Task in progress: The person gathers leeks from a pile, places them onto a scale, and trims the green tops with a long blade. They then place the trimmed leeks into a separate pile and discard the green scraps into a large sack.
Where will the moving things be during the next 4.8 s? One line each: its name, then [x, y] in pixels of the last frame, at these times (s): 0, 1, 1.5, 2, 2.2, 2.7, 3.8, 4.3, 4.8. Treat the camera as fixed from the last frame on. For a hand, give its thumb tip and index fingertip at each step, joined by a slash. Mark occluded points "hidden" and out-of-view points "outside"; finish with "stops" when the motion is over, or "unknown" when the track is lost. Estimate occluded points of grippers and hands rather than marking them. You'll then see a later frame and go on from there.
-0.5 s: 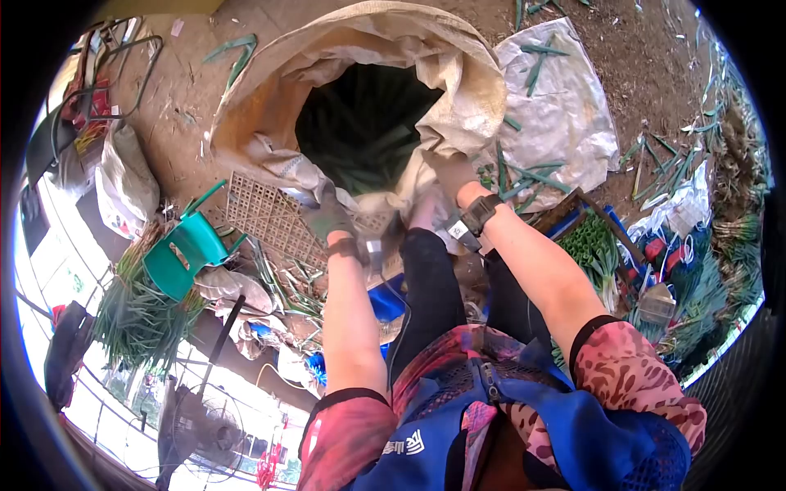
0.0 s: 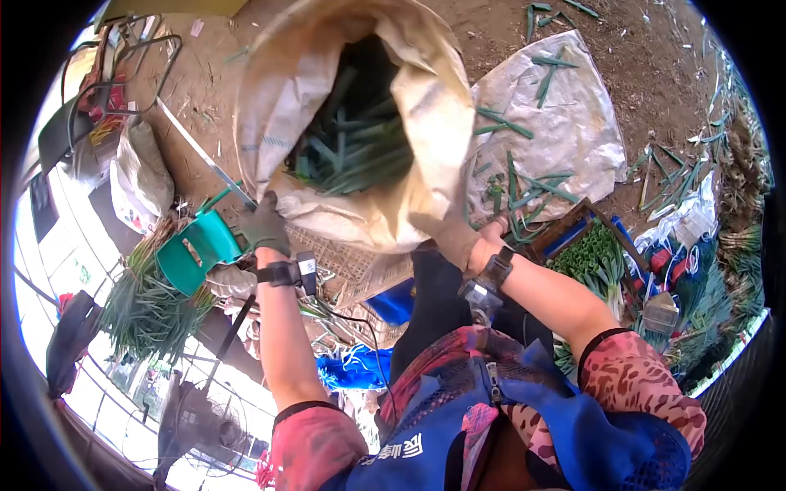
large beige woven sack: [356, 129] [362, 128] [376, 113] stops
long knife with wooden handle: [206, 156] [263, 28] [714, 281] [722, 368] [708, 405] [685, 435] [643, 432] [622, 450] [609, 413]
left hand: [269, 192]/[266, 200] [280, 103]/[279, 111] [520, 210]/[512, 189] [592, 302]/[580, 286] [578, 289]/[562, 273] [588, 324]/[579, 315] [597, 406]/[594, 396] [595, 420]/[593, 410] [568, 378]/[568, 370]
right hand: [416, 221]/[418, 202] [451, 216]/[451, 203] [515, 328]/[507, 278] [594, 345]/[602, 315] [600, 354]/[616, 341] [602, 377]/[612, 371] [580, 411]/[586, 403] [581, 419]/[583, 414] [568, 388]/[563, 386]

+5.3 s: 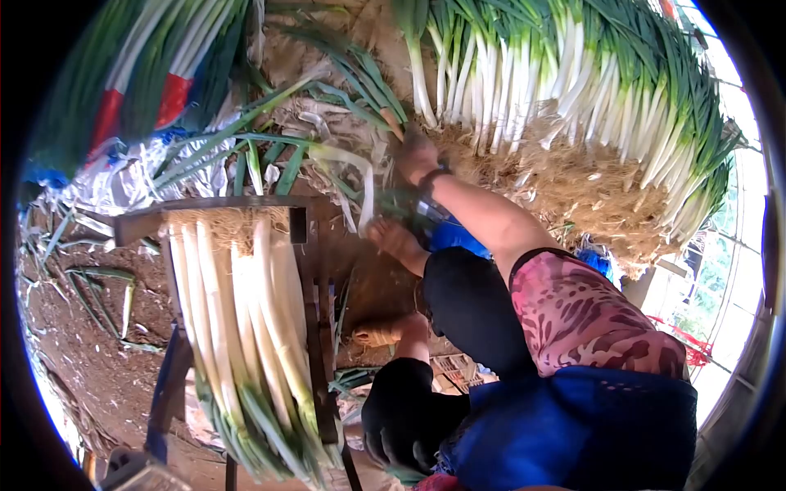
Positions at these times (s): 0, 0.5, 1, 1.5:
long knife with wooden handle: [366, 96] [330, 191] [410, 194] [483, 200]
blue plastic bag: [457, 237] [457, 237] [492, 232] [555, 243]
right hand: [389, 136]/[402, 136] [375, 202]/[373, 182] [519, 239]/[520, 229] [574, 209]/[574, 204]

